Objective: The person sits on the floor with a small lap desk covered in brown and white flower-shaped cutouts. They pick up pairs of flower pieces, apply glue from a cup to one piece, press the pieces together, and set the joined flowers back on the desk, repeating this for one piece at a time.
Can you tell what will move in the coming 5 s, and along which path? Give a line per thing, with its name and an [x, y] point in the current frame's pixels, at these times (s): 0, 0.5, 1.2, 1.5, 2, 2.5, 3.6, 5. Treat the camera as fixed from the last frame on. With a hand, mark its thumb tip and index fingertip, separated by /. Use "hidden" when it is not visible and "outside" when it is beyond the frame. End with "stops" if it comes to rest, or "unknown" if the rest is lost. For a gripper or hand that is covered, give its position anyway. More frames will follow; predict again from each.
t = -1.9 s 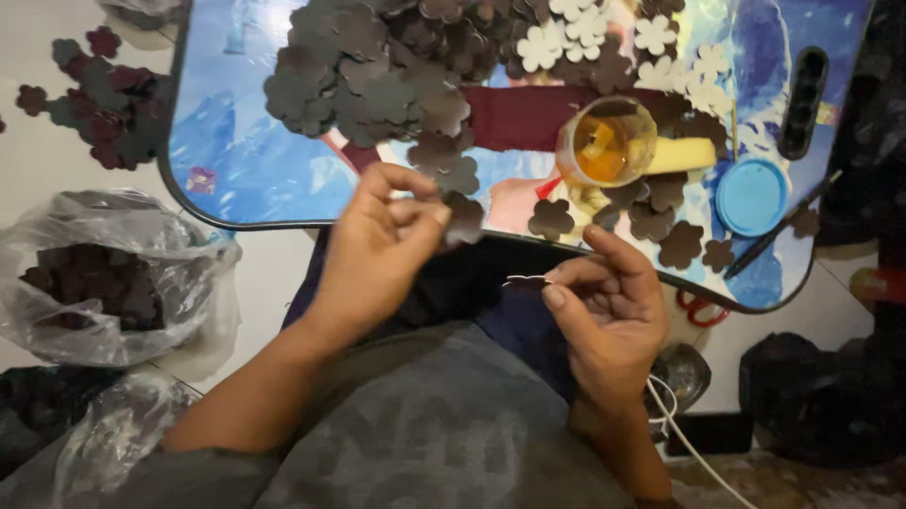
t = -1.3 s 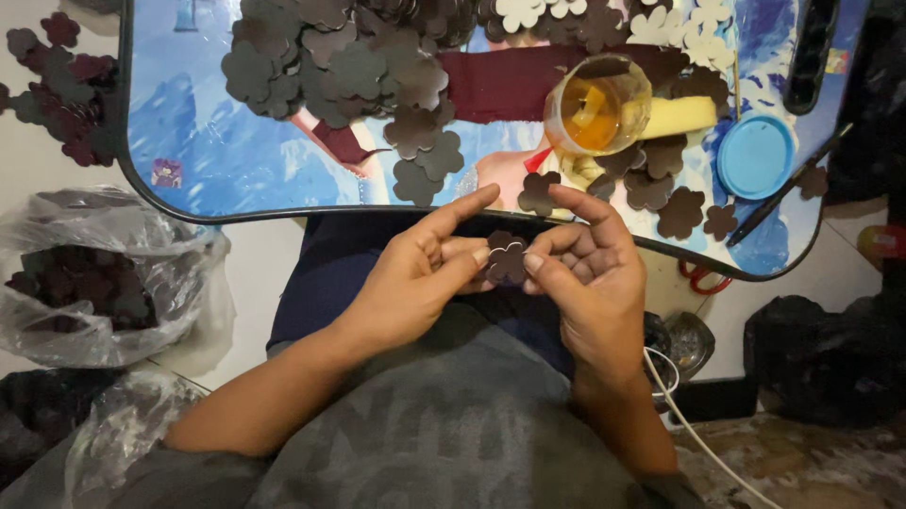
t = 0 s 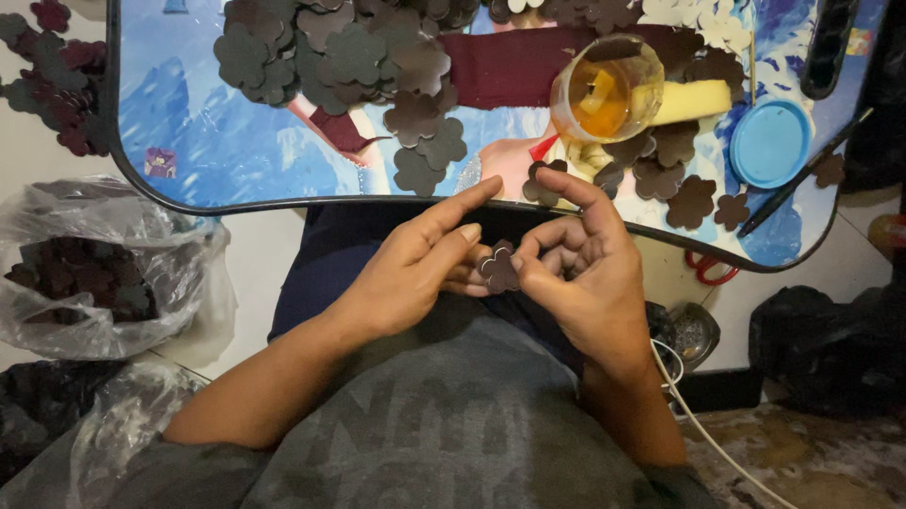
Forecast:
large brown flower cutout: [500, 264] [502, 257] [498, 251] [490, 243] [493, 241] [495, 254] [512, 254] [543, 255]
small brown flower cutout with white back: [500, 271] [502, 262] [499, 254] [491, 244] [493, 243] [496, 255] [513, 255] [544, 257]
left hand: [473, 234]/[497, 187] [495, 271]/[491, 177] [488, 257]/[484, 165] [481, 246]/[470, 156] [482, 249]/[473, 163] [482, 259]/[472, 179] [494, 259]/[482, 174] [530, 243]/[536, 162]
right hand: [520, 262]/[545, 175] [517, 263]/[548, 174] [528, 253]/[568, 166] [534, 255]/[582, 165] [512, 250]/[553, 165] [507, 263]/[544, 176] [561, 239]/[590, 168] [558, 296]/[608, 202]

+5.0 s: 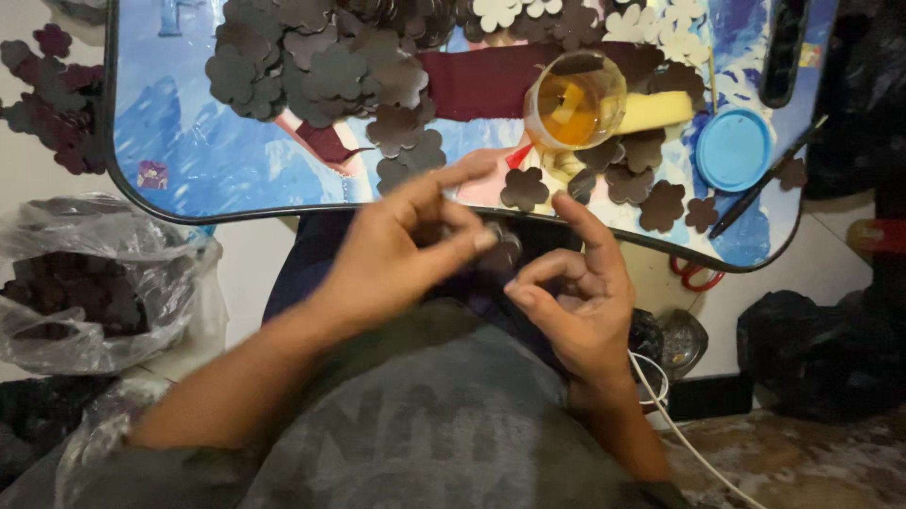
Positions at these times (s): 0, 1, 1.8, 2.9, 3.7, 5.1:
small brown flower cutout with white back: hidden hidden hidden [492, 147] [525, 192] [501, 231]
right hand: [516, 292]/[561, 204] [518, 297]/[532, 243] [584, 162]/[631, 116] [551, 164]/[603, 141] [548, 235]/[529, 197] [523, 237]/[560, 192]

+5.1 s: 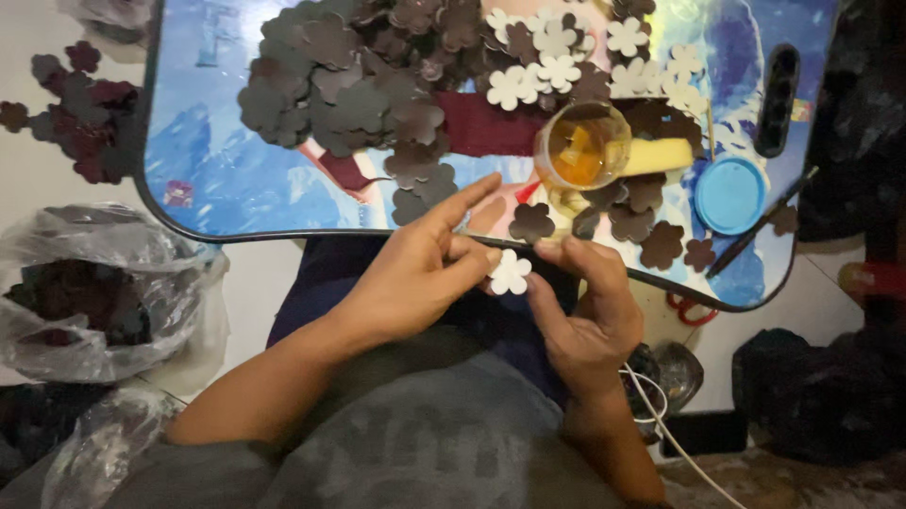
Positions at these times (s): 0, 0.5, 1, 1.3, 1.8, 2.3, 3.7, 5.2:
small brown flower cutout with white back: [508, 271] [509, 267] [435, 270] [410, 237] [444, 274] [448, 295] [550, 298] [511, 302]
large brown flower cutout: [413, 206] [413, 206] [413, 206] [413, 206] [413, 206] hidden [502, 278] [509, 299]
large glossy brown flower cutout: [411, 163] [411, 163] [411, 163] [377, 155] [352, 165] hidden [353, 171] [353, 171]
left hand: [491, 259]/[494, 175] [415, 221]/[405, 204] [384, 197]/[381, 181] [345, 165]/[336, 153] [335, 203]/[328, 186] [402, 196]/[390, 167] [489, 288]/[503, 225] [495, 296]/[496, 223]
right hand: [528, 277]/[565, 241] [523, 281]/[552, 243] [456, 274]/[459, 218] [429, 239]/[423, 167] [465, 279]/[484, 209] [468, 301]/[488, 232] [570, 305]/[601, 237] [519, 310]/[558, 233]

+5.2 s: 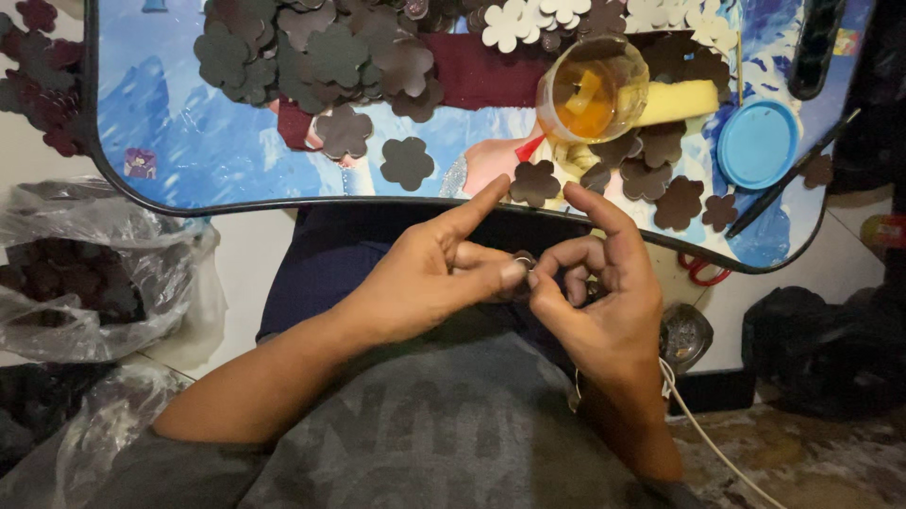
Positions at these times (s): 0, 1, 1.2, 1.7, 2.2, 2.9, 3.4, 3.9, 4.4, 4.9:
small brown flower cutout with white back: [522, 271] [524, 259] [522, 258] [524, 251] [531, 249] [546, 265] hidden hidden hidden hidden
large brown flower cutout: [521, 267] [522, 256] [521, 255] [522, 248] [532, 247] [544, 264] hidden hidden hidden hidden
left hand: [504, 266]/[505, 182] [505, 259]/[490, 163] [505, 257]/[493, 164] [507, 253]/[495, 165] [516, 274]/[507, 167] [528, 278]/[533, 177] outside outside [512, 16]/outside [465, 90]/[465, 63]
right hand: [531, 281]/[576, 192] [545, 260]/[585, 183] [542, 260]/[577, 184] [528, 262]/[568, 179] [541, 261]/[585, 181] [557, 268]/[608, 182] [639, 221]/[718, 150] [554, 108]/[622, 55] [549, 106]/[612, 63] [543, 168]/[608, 119]

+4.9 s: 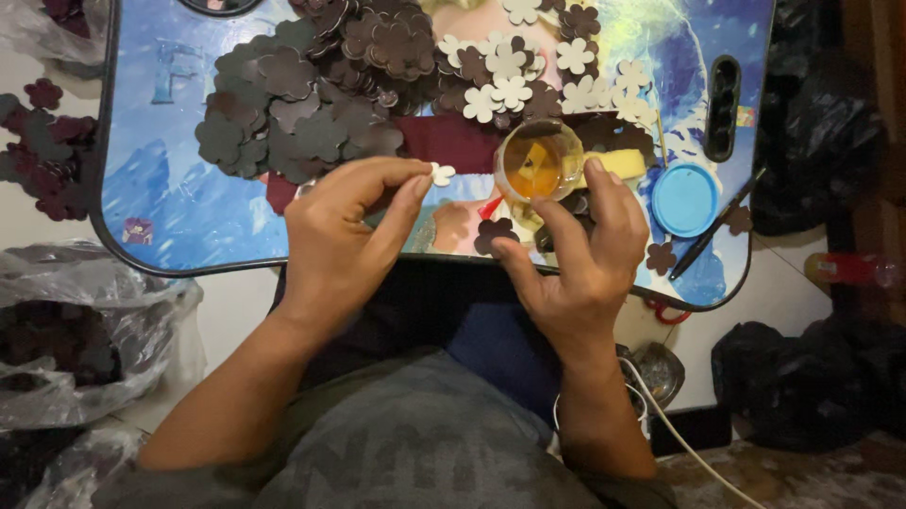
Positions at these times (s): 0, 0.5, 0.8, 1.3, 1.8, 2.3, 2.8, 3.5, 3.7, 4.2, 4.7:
small brown flower cutout with white back: [440, 174] [463, 246] [463, 254] [457, 260] [454, 256] [438, 315] [435, 313] [481, 316] [464, 312] [436, 329] [441, 325]
large brown flower cutout: [380, 223] [380, 223] [380, 223] [380, 223] [380, 223] [380, 223] [380, 223] [429, 289] [432, 291] [446, 312] [453, 315]
left hand: [421, 182]/[420, 163] [439, 250]/[421, 168] [438, 263]/[423, 179] [432, 261]/[416, 180] [426, 256]/[413, 180] [421, 303]/[429, 281] [346, 275]/[321, 243] [401, 293]/[422, 260] [390, 287]/[422, 263] [410, 312]/[436, 285] [403, 301]/[434, 272]
right hand: [492, 237]/[540, 198] [479, 301]/[489, 267] [486, 288]/[461, 260] [486, 292]/[460, 264] [504, 290]/[499, 274] [463, 318]/[481, 283] [457, 326]/[480, 280] [502, 320]/[526, 270] [484, 315]/[502, 268] [458, 327]/[469, 272] [463, 325]/[476, 269]

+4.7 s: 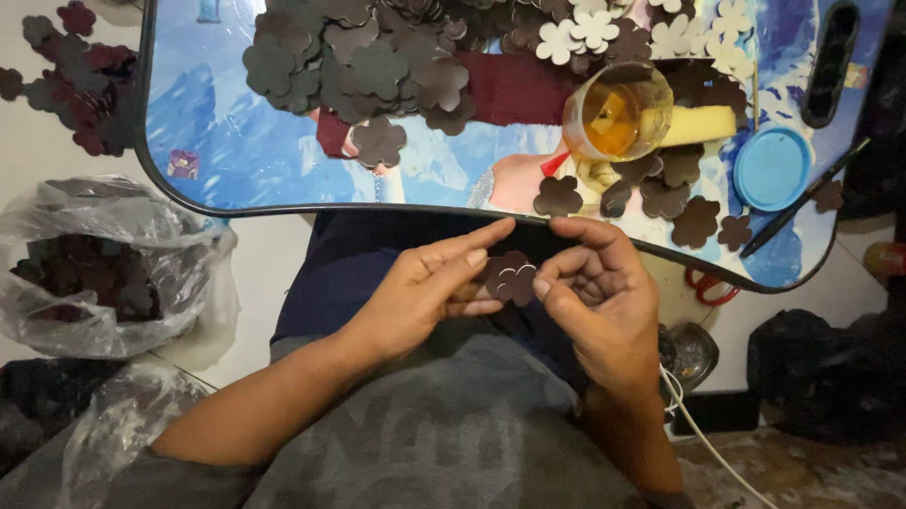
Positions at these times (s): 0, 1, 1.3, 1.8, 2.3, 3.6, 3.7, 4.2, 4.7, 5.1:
small brown flower cutout with white back: [517, 283] [508, 279] [504, 278] [502, 277] [505, 281] [557, 266] [543, 212] hidden hidden hidden
large brown flower cutout: [508, 276] [505, 278] [502, 276] [499, 277] [502, 280] [535, 264] [516, 211] hidden hidden hidden
small dark cutout piece: [616, 199] [616, 199] [616, 199] [616, 199] [616, 199] [616, 199] [616, 199] [616, 199] [625, 199] [548, 279]
left hand: [477, 255]/[507, 227] [473, 247]/[502, 219] [496, 279]/[498, 216] [494, 278]/[497, 214] [490, 267]/[502, 219] [528, 278]/[534, 161] [519, 231]/[513, 95] [584, 179]/[614, 137] [640, 227]/[657, 209] [553, 286]/[552, 279]
right hand: [542, 285]/[560, 225] [529, 275]/[555, 215] [536, 275]/[564, 213] [530, 288]/[559, 216] [524, 290]/[559, 216] [618, 278]/[684, 202] [669, 258]/[743, 197] [674, 234]/[680, 205] [683, 261]/[690, 228] [600, 301]/[625, 260]

